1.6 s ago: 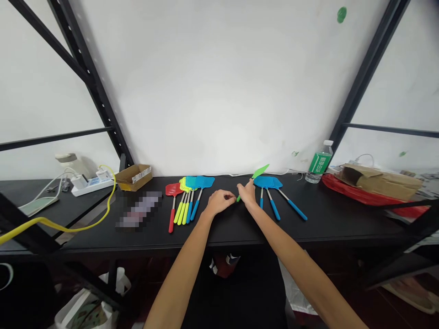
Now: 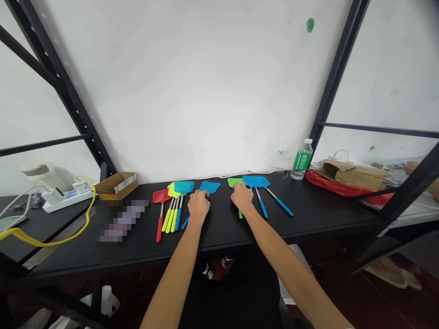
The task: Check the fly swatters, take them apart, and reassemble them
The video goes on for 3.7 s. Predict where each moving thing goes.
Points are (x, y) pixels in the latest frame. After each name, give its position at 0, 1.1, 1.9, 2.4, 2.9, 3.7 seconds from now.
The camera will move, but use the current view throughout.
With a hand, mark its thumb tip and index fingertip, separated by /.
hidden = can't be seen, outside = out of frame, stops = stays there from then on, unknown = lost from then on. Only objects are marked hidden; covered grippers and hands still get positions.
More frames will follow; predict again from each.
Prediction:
blue telescopic fly swatter: (200, 202) (219, 187) (220, 189) (223, 186) (225, 185) (227, 184)
left hand: (202, 200)/(209, 197) (217, 192)/(224, 184) (219, 191)/(219, 189) stops
right hand: (237, 193)/(234, 189) (217, 183)/(216, 190) (221, 180)/(219, 186) (226, 177)/(224, 183) (231, 174)/(228, 181) (236, 174)/(232, 180)

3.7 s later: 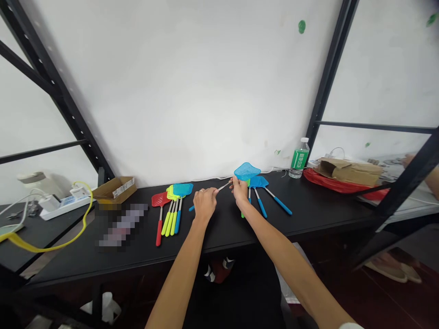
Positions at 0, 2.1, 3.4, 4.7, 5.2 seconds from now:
blue telescopic fly swatter: (226, 186) (227, 183) (231, 183) stops
left hand: (216, 191)/(217, 192) (210, 189)/(210, 190) (213, 190)/(215, 194) (209, 189)/(211, 192) (210, 188)/(212, 185)
right hand: (234, 175)/(230, 180) (247, 172)/(239, 175) (225, 179)/(227, 192) (235, 177)/(236, 188) (236, 175)/(236, 187)

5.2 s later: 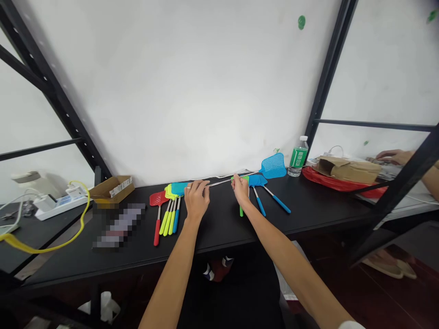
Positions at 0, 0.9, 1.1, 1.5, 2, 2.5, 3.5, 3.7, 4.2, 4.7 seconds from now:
blue telescopic fly swatter: (232, 180) (219, 186) (219, 186) (221, 186) (221, 187) (220, 185) (224, 184) (227, 185) stops
left hand: (207, 187)/(210, 184) (211, 185)/(208, 199) (214, 187)/(210, 197) (213, 186)/(211, 195) (213, 189)/(207, 199) (207, 187)/(202, 197) (208, 186)/(205, 196) (212, 189)/(210, 197) (214, 188)/(211, 197) (211, 187)/(206, 197)
right hand: (234, 174)/(234, 185) (224, 177)/(225, 190) (225, 176)/(225, 189) (225, 175)/(225, 188) (225, 175)/(226, 188) (228, 175)/(233, 184) (223, 176)/(225, 189) stops

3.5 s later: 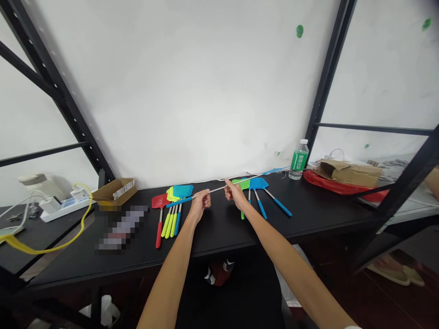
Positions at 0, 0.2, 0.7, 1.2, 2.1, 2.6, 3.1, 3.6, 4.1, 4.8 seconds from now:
blue telescopic fly swatter: (226, 186) (229, 188) (230, 187) (232, 186) (229, 185) (227, 186) (225, 187) (223, 185) (222, 186) (217, 186)
left hand: (210, 189)/(207, 198) (215, 191)/(212, 199) (216, 190)/(213, 200) (213, 190)/(209, 199) (196, 187)/(189, 199) (202, 184)/(198, 197) (190, 185)/(190, 197) (177, 188)/(176, 199) (176, 186)/(182, 198) (200, 185)/(203, 195)
right hand: (225, 179)/(227, 191) (225, 180)/(228, 193) (224, 182)/(226, 191) (225, 181)/(228, 190) (232, 178)/(235, 186) (229, 177)/(230, 189) (230, 180)/(232, 189) (240, 179)/(241, 186) (242, 176)/(242, 186) (231, 176)/(228, 187)

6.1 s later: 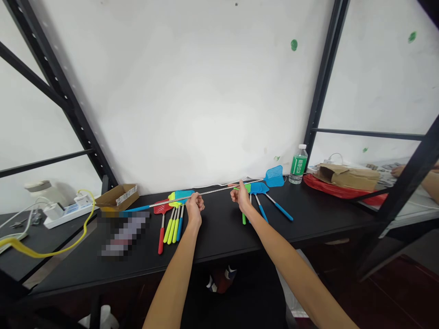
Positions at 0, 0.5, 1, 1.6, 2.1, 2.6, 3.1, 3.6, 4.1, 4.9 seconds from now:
blue telescopic fly swatter: (208, 192) (208, 192) (208, 193) (208, 193) (208, 194) (209, 193) (200, 195) (200, 199) (198, 196) (214, 196)
left hand: (199, 193)/(200, 198) (198, 192)/(200, 200) (199, 193)/(200, 200) (199, 194)/(199, 199) (200, 195)/(198, 200) (200, 194)/(199, 200) (190, 191)/(192, 202) (182, 194)/(187, 201) (199, 191)/(201, 203) (197, 192)/(200, 204)
right hand: (241, 178)/(229, 187) (240, 179)/(230, 188) (240, 179)/(230, 188) (240, 179)/(229, 188) (239, 179)/(229, 188) (239, 179)/(230, 188) (240, 178)/(233, 182) (271, 182)/(259, 179) (247, 178)/(237, 180) (248, 180)/(237, 186)

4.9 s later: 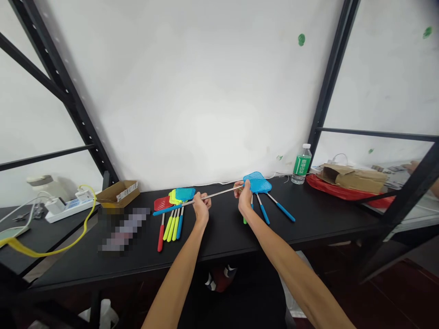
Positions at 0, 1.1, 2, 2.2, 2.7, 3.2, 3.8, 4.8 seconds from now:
blue telescopic fly swatter: (215, 195) (232, 191) (232, 187) (234, 189) (229, 188) (227, 188) (224, 189) (224, 191)
left hand: (198, 191)/(201, 203) (200, 193)/(201, 203) (215, 193)/(213, 200) (218, 195)/(214, 195) (219, 197)/(218, 202) (216, 194)/(216, 207) (220, 195)/(219, 207) (223, 201)/(227, 192)
right hand: (250, 179)/(239, 185) (255, 180)/(244, 187) (221, 188)/(219, 201) (218, 190)/(218, 203) (219, 190)/(218, 198) (218, 192)/(218, 199) (219, 191)/(219, 197) (225, 191)/(222, 199)

